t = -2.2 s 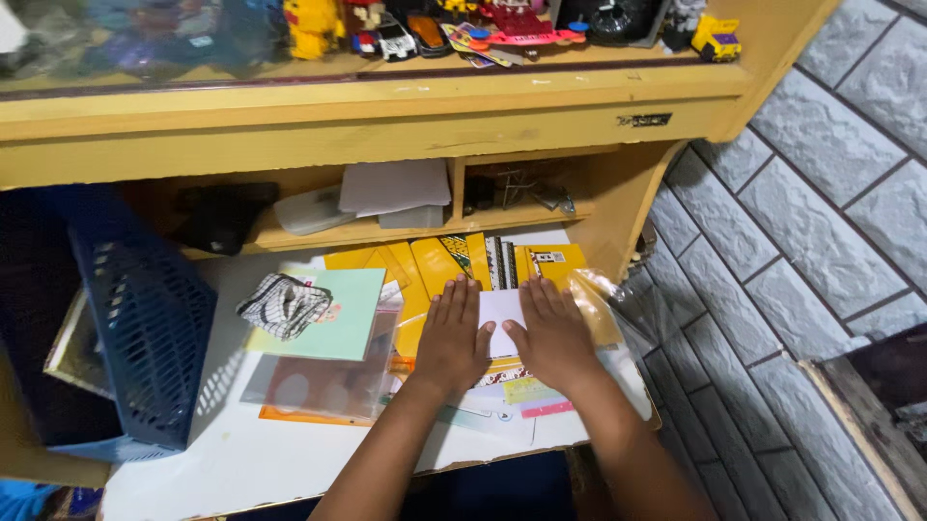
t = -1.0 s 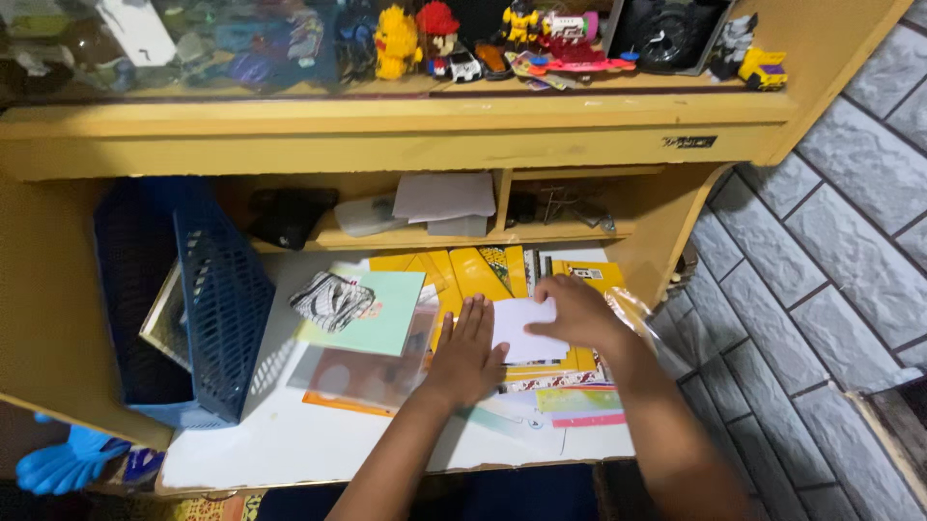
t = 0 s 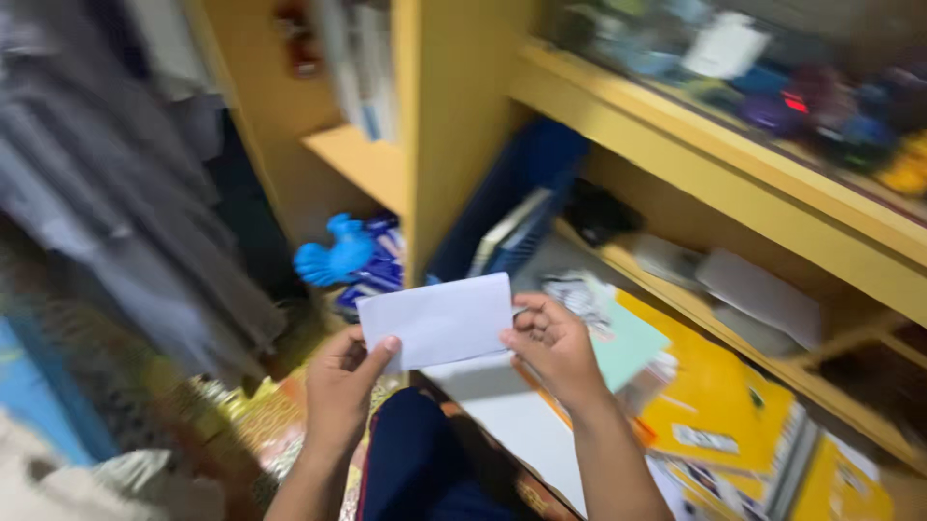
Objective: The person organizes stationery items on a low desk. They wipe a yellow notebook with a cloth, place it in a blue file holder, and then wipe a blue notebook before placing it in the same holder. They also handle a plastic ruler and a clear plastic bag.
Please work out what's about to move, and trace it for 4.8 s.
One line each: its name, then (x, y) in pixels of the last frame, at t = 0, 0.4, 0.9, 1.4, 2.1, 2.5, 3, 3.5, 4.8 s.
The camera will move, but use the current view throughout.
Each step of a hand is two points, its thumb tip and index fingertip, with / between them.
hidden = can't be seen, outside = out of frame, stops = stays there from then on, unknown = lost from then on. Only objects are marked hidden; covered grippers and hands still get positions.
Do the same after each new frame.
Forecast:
folded white paper: (436, 321) (436, 310) (674, 298) (758, 260) (750, 266) stops
mint green cartoon notebook: (620, 336) (620, 336) (620, 336) (620, 336) (620, 336) (620, 336) (620, 336) (620, 336) (541, 322)
left hand: (392, 345)/(393, 338) (388, 359)/(390, 343) (616, 310)/(619, 312) (720, 262)/(705, 257) (844, 495)/(884, 452) outside (622, 369)/(632, 322) (517, 342)/(518, 302) (493, 347)/(504, 324)
right hand: (507, 337)/(510, 306) (501, 335)/(500, 328) (744, 359)/(731, 340) (808, 333)/(817, 314) outside outside (801, 430)/(823, 396) (585, 365)/(618, 321) (637, 345)/(651, 307)

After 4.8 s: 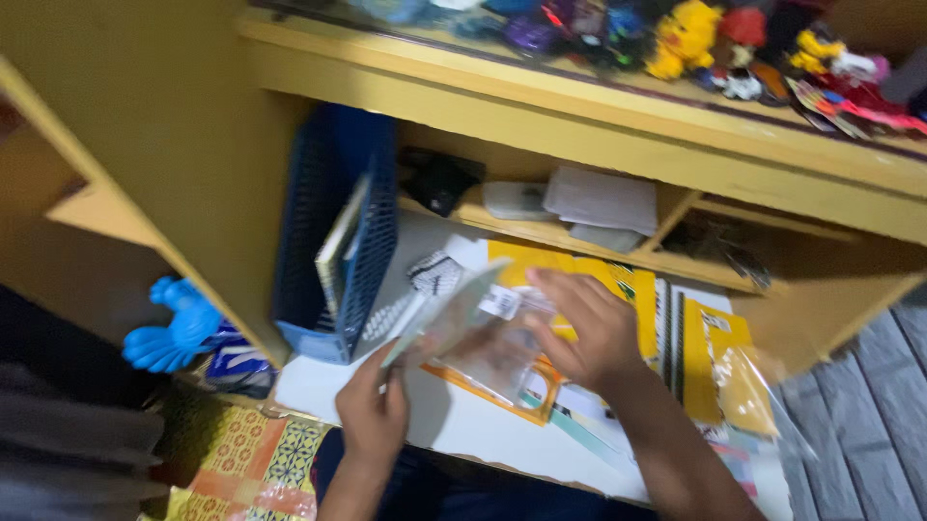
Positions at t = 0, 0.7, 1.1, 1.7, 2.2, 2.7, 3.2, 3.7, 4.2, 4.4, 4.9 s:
mint green cartoon notebook: (442, 316) (355, 319) (516, 387) (433, 306) stops
black and white checkered cloth: (435, 274) (527, 239) (679, 360) (591, 314) (479, 309) stops
clear plastic bag: (760, 398) (760, 398) (760, 398) (760, 398) (760, 398) (756, 377) (789, 390) (802, 390) stops
frosted plastic zip pouch: (495, 344) (495, 344) (495, 344) (495, 344) (538, 324) (552, 298) (553, 319) (567, 324) stops
orange plastic stencil ruler: (507, 394) (507, 394) (507, 394) (507, 394) (507, 394) (555, 311) (583, 363) (618, 379) stops
stack of yellow notebooks: (630, 318) (630, 318) (630, 318) (630, 318) (630, 318) (630, 318) (630, 318) (675, 333) (666, 316) (662, 314) (656, 340)
left hand: (398, 367)/(400, 340) (343, 370)/(338, 344) (494, 422)/(485, 360) (443, 325)/(436, 290) (536, 425)/(553, 362) (525, 321)/(529, 299) (561, 420)/(573, 355) (689, 426)/(692, 347) (645, 355)/(659, 312) (648, 341)/(660, 300) (634, 409)/(670, 352)
right hand: (529, 319)/(529, 279) (548, 247)/(544, 222) (721, 374)/(702, 353) (604, 332)/(618, 297) (699, 385)/(712, 345) (759, 413)/(771, 382) (757, 416)/(769, 391) (714, 418)/(740, 371) (722, 421)/(741, 384) (754, 424)/(783, 391) (765, 433)/(766, 412)

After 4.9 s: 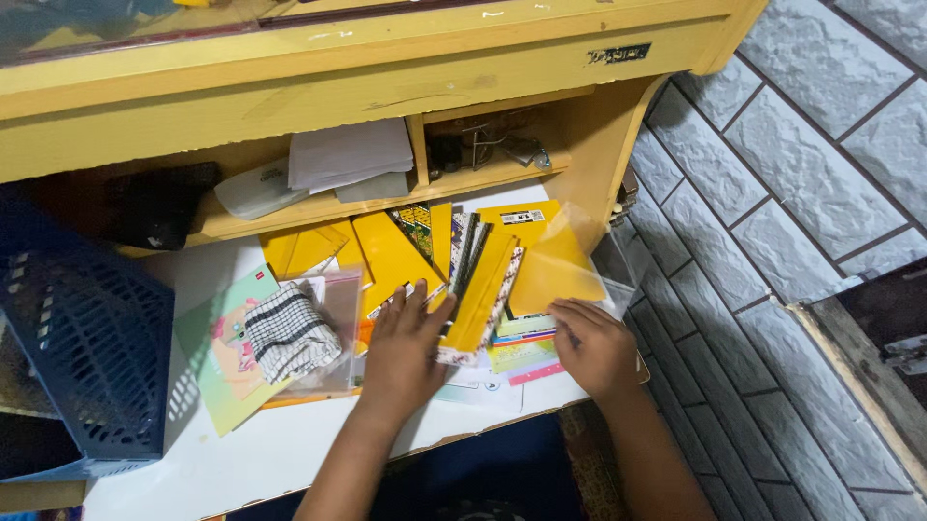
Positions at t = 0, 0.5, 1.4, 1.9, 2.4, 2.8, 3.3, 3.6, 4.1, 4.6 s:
clear plastic bag: (572, 268) (594, 274) (464, 309) (464, 346) (436, 334) (466, 304) (453, 347) (477, 307) (525, 278) (501, 293)
frosted plastic zip pouch: (335, 326) (335, 326) (335, 326) (335, 326) (318, 340) (324, 336) (309, 317) (272, 289) (382, 320) (342, 335)
left hand: (450, 363)/(451, 296) (462, 374)/(453, 310) (411, 381)/(392, 346) (401, 370)/(405, 352) (356, 433)/(333, 353) (353, 407)/(327, 367) (328, 378)/(306, 347) (216, 320)/(219, 300) (279, 327)/(302, 311) (255, 383)/(241, 346)
right hand: (563, 325)/(556, 306) (629, 294)/(631, 280) (493, 357)/(480, 355) (491, 391)/(495, 337) (504, 316)/(498, 305) (490, 296)/(488, 272) (488, 325)/(475, 301) (524, 302)/(510, 277) (555, 306)/(548, 275) (532, 304)/(539, 269)

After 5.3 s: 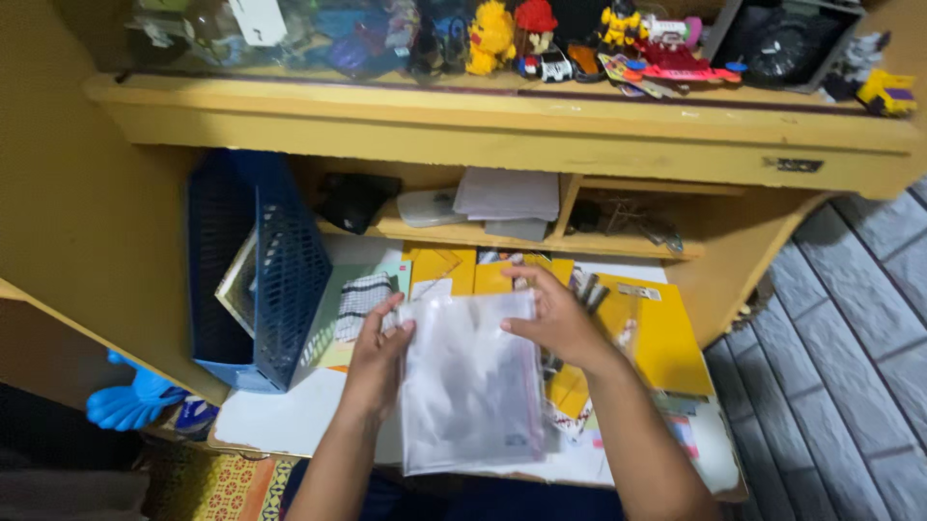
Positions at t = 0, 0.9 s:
frosted plastic zip pouch: (471, 381) (497, 375)
left hand: (411, 327)/(404, 298) (477, 330)/(493, 317)

